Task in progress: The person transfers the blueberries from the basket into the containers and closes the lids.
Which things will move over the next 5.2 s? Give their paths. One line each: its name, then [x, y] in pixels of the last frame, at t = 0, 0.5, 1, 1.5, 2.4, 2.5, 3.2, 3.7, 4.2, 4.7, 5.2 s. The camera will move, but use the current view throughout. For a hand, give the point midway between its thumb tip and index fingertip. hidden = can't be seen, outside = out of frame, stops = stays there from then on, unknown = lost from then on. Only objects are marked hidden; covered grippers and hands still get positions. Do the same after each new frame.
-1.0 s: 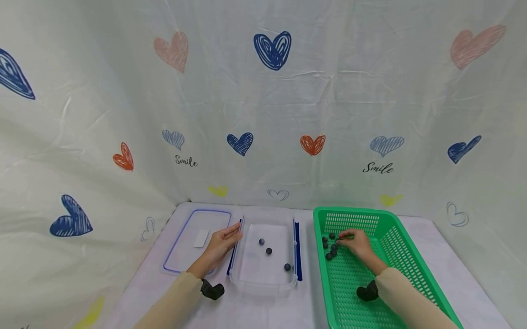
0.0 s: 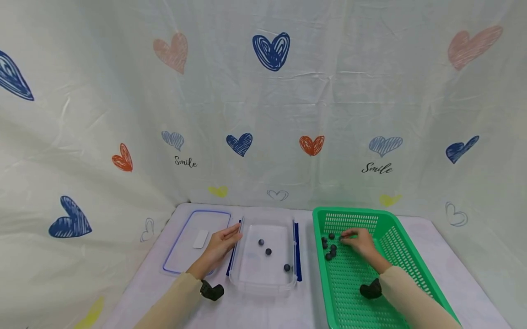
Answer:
blueberry: [341, 239] [347, 238] [344, 232] [339, 227] [321, 219] [316, 218] [292, 222] [283, 229] [277, 232] [280, 275] [280, 275]
right hand: [341, 240] [346, 238] [344, 233] [338, 227] [319, 219] [315, 218] [292, 222] [283, 229] [278, 232] [277, 234] [284, 226]

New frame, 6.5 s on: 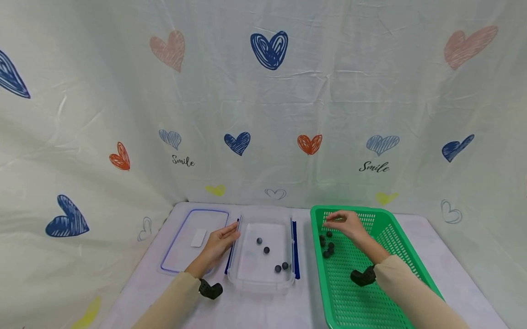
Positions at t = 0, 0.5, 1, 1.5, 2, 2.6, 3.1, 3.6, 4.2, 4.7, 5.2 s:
right hand: [325, 223] [330, 228] [332, 232] [329, 234] [328, 235] [328, 236] [330, 234] [335, 232] [337, 232] [336, 231] [328, 227]

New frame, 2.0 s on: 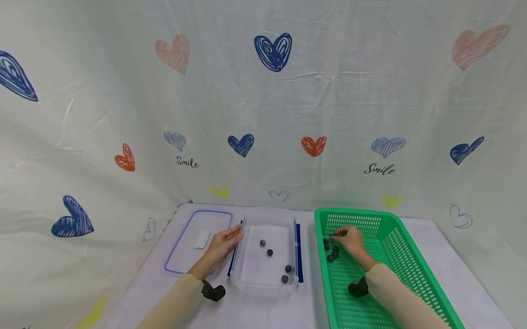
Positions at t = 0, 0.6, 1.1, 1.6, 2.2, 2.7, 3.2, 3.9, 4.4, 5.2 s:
blueberry: [331, 238] [331, 237] [334, 236] [339, 233] [341, 233] [339, 232] [332, 228] [310, 223] [295, 225] [282, 233]
right hand: [332, 238] [332, 239] [334, 237] [339, 235] [341, 235] [340, 235] [332, 230] [309, 226] [294, 227] [281, 236]

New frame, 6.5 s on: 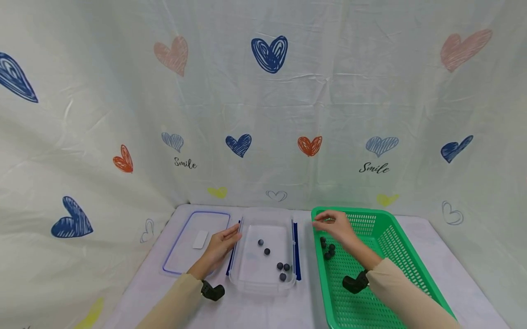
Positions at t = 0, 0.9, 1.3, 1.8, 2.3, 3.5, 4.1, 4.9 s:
blueberry: [332, 247] [332, 247] [332, 247] [332, 247] [332, 246] [337, 239] [338, 230] [330, 222]
right hand: [312, 224] [333, 238] [332, 242] [331, 245] [331, 246] [337, 238] [339, 229] [330, 221]

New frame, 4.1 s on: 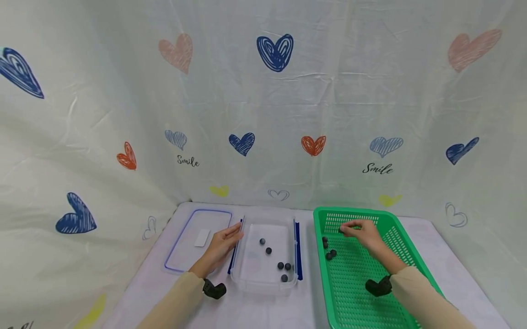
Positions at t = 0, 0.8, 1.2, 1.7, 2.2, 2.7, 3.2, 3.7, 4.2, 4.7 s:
blueberry: [341, 230] [333, 223] [326, 221] [313, 219] [296, 223] [284, 233] [278, 239] [277, 243] [277, 260] [277, 260]
right hand: [341, 229] [333, 222] [326, 219] [312, 218] [295, 222] [282, 232] [276, 239] [275, 243] [282, 235] [303, 224]

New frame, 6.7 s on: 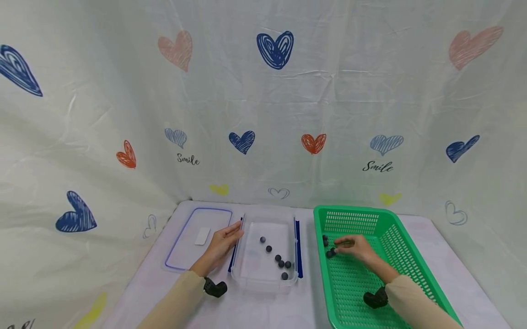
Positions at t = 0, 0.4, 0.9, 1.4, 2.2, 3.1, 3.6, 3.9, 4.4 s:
blueberry: [333, 251] [334, 251] [334, 250] [336, 246] [339, 237] [330, 232] [319, 233] [310, 233] [297, 232]
right hand: [335, 249] [333, 252] [333, 251] [337, 247] [340, 239] [330, 234] [319, 234] [309, 235] [296, 235]

